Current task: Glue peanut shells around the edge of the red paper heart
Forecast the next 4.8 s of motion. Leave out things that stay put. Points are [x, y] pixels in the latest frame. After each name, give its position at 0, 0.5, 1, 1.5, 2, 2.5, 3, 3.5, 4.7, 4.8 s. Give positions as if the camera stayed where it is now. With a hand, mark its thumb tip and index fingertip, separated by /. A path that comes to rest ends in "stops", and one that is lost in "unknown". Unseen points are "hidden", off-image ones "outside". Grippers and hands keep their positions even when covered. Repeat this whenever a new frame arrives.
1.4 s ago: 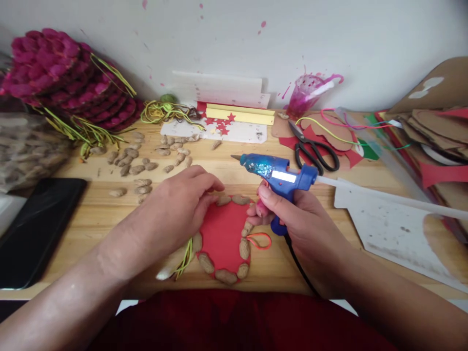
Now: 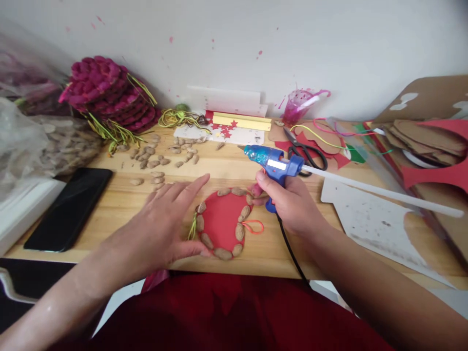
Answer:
blue hot glue gun: [274, 166] [276, 163] [280, 160] [273, 165] [270, 166] [268, 166] [270, 165] [270, 165] [280, 158] [279, 160]
left hand: [208, 238]/[209, 177] [199, 225]/[206, 176] [225, 188]/[231, 190] [240, 195]/[243, 192] [243, 195]/[242, 194] [245, 194]/[235, 198] [244, 192]/[234, 198] [244, 193]/[234, 198] [186, 155]/[199, 156] [192, 157]/[201, 159]
right hand: [254, 170]/[255, 180] [257, 170]/[263, 185] [259, 164]/[262, 180] [251, 169]/[258, 187] [248, 170]/[255, 186] [247, 168]/[255, 187] [247, 168]/[255, 187] [245, 169]/[255, 186] [256, 165]/[264, 180] [256, 164]/[264, 181]

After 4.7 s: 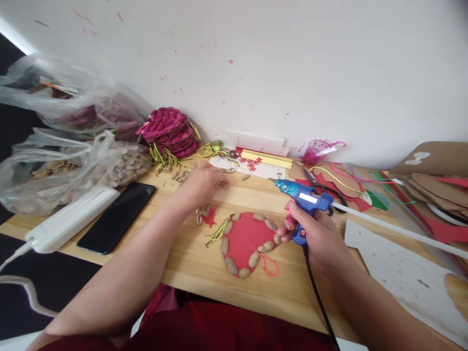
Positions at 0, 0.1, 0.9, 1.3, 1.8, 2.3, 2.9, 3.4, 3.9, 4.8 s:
blue hot glue gun: [306, 198] [305, 200] [304, 199] [304, 199] [303, 200] [301, 201] [293, 203] [294, 203] [294, 203] [319, 200]
small peanut shell: hidden hidden [225, 187] [248, 214] [248, 214] [247, 215] [248, 215] [248, 215] [248, 216] [253, 188]
left hand: [219, 183]/[228, 184] [223, 185]/[229, 187] [227, 191]/[225, 191] [247, 214]/[243, 213] [248, 215]/[243, 215] [245, 207]/[243, 210] [248, 215]/[245, 216] [243, 199]/[241, 204] [246, 214]/[244, 215] [253, 193]/[247, 190]
right hand: [285, 201]/[289, 215] [285, 201]/[289, 216] [285, 202]/[290, 221] [284, 201]/[290, 220] [284, 203]/[289, 219] [282, 204]/[287, 222] [277, 206]/[280, 224] [277, 206]/[281, 222] [277, 206]/[280, 222] [309, 207]/[293, 222]

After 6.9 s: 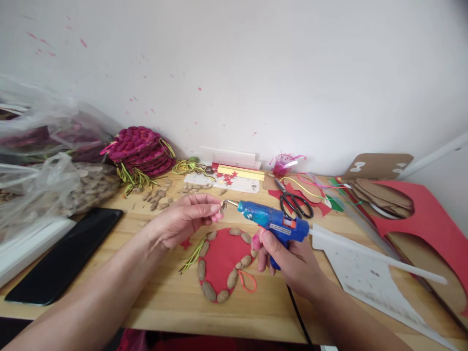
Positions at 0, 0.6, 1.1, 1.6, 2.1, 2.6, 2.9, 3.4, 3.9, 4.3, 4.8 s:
blue hot glue gun: [275, 222] [271, 230] [269, 231] [270, 229] [271, 229] [273, 214] [268, 216] stops
small peanut shell: [224, 205] [221, 200] [221, 202] [221, 201] [221, 201] [222, 207] [223, 227] stops
left hand: [222, 208]/[220, 205] [218, 204]/[216, 199] [219, 205]/[215, 200] [217, 204]/[215, 199] [217, 204]/[215, 199] [224, 211]/[219, 207] [222, 228]/[221, 228] [219, 229]/[219, 233] [220, 228]/[220, 233] [221, 228]/[220, 234] [216, 221]/[218, 226]
right hand: [261, 230]/[256, 243] [255, 243]/[252, 250] [254, 243]/[253, 255] [254, 242]/[253, 251] [254, 241]/[252, 249] [257, 221]/[256, 236] [254, 217]/[253, 231] [252, 218]/[250, 235] stops

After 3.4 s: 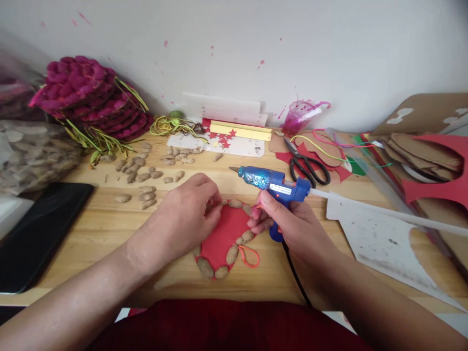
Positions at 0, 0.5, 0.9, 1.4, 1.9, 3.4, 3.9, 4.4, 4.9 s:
left hand: [216, 204]/[216, 208] [216, 202]/[216, 207] [217, 202]/[217, 209] [210, 194]/[213, 199] [216, 203]/[216, 206] [208, 187]/[207, 194] [210, 189]/[204, 200] [213, 203]/[229, 203] [220, 199]/[221, 204]

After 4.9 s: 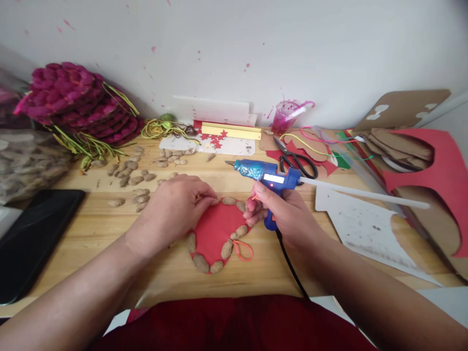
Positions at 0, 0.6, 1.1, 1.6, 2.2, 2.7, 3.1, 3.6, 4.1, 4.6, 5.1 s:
blue hot glue gun: [271, 178] [267, 178] [272, 174] [274, 171] [272, 173] [275, 174] [271, 172] [271, 171] [271, 173] [269, 170] [276, 168]
left hand: [213, 197]/[215, 202] [211, 196]/[212, 204] [209, 197]/[212, 206] [212, 198]/[214, 204] [213, 197]/[215, 202] [196, 201]/[217, 200] [205, 214]/[213, 214] [211, 213]/[214, 212] [212, 213]/[214, 213] [208, 209]/[214, 212] [190, 247]/[211, 219]
right hand: [251, 180]/[250, 200] [249, 182]/[250, 200] [254, 181]/[255, 194] [252, 180]/[255, 190] [251, 184]/[253, 193] [254, 182]/[254, 191] [251, 181]/[253, 194] [249, 180]/[251, 193] [248, 181]/[252, 191] [247, 180]/[252, 190] [258, 177]/[258, 189]

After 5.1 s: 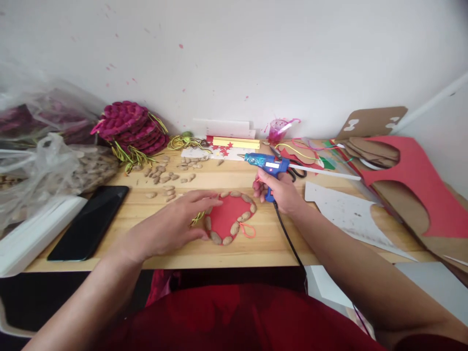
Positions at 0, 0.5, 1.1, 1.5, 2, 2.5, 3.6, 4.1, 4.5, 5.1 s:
red paper heart with peanut shell border: [228, 215] [235, 205] [247, 210] stops
small peanut shell: [224, 194] [217, 192] [226, 200] [224, 210] stops
left hand: [208, 224]/[223, 204] [240, 229]/[230, 219] [232, 237]/[228, 225] [237, 246]/[234, 247] [242, 267]/[242, 242] [238, 246]/[239, 239] [185, 181]/[186, 184] [167, 178]/[171, 178] [167, 193]/[171, 188] [157, 194]/[155, 192]

